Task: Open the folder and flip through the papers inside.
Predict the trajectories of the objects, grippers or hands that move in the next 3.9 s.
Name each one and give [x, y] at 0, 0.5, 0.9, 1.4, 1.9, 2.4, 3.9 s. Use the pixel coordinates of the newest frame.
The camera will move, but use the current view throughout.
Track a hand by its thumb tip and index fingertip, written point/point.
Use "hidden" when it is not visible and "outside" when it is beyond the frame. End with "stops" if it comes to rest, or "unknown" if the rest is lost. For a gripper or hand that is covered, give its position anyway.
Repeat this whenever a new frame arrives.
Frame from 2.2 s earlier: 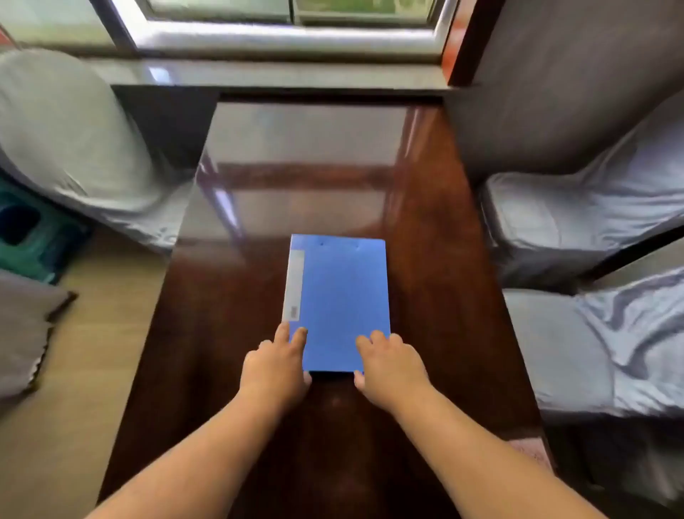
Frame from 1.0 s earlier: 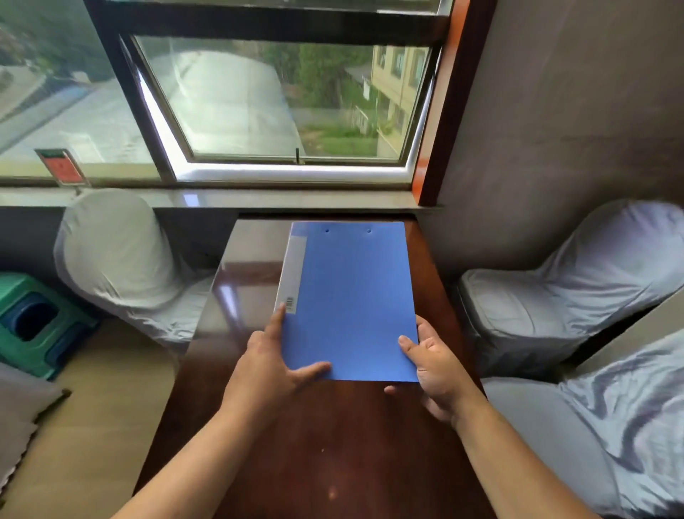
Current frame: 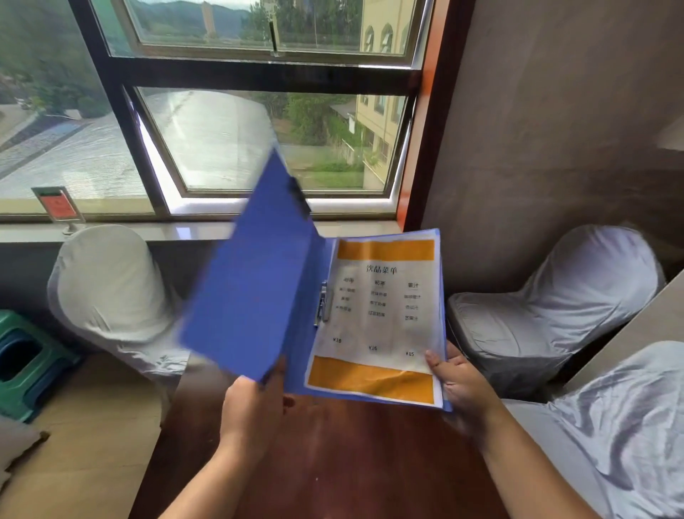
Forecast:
blue plastic folder: [318, 310] [315, 303] [299, 308] [303, 303] [315, 292] [315, 288] [318, 282]
clipped drink menu pages: [376, 319] [383, 304] [369, 307] [368, 300] [352, 291] [339, 291] [335, 278]
left hand: [276, 353]/[285, 390] [281, 358]/[288, 400] [370, 375]/[341, 343] [357, 354]/[347, 362] [233, 326]/[251, 331] [232, 359]/[239, 371] [247, 323]/[253, 346]
right hand: [425, 354]/[414, 342] [434, 343]/[422, 330] [415, 343]/[403, 334] [421, 341]/[404, 330] [436, 331]/[420, 319] [437, 326]/[421, 315] [447, 318]/[427, 307]

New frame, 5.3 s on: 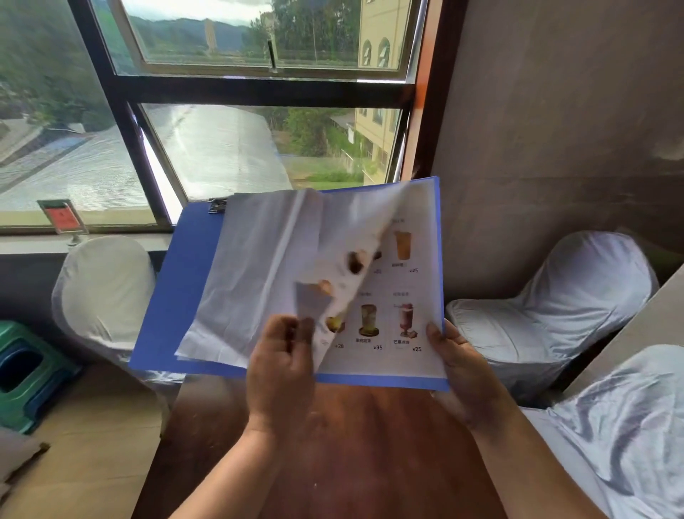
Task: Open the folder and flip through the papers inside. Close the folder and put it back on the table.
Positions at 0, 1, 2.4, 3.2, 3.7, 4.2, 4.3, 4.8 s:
blue plastic folder: [299, 287] [311, 280] [318, 289] [343, 285] [350, 405] outside outside outside
clipped drink menu pages: [326, 282] [327, 276] [340, 287] hidden hidden hidden hidden hidden
left hand: [307, 317]/[308, 334] [241, 336]/[240, 371] [294, 366]/[283, 337] [295, 350]/[282, 336] [297, 463]/[295, 466] outside outside outside
right hand: [429, 325]/[411, 311] [436, 319]/[421, 300] [409, 321]/[396, 312] [403, 322]/[386, 312] [400, 437]/[394, 430] outside outside outside

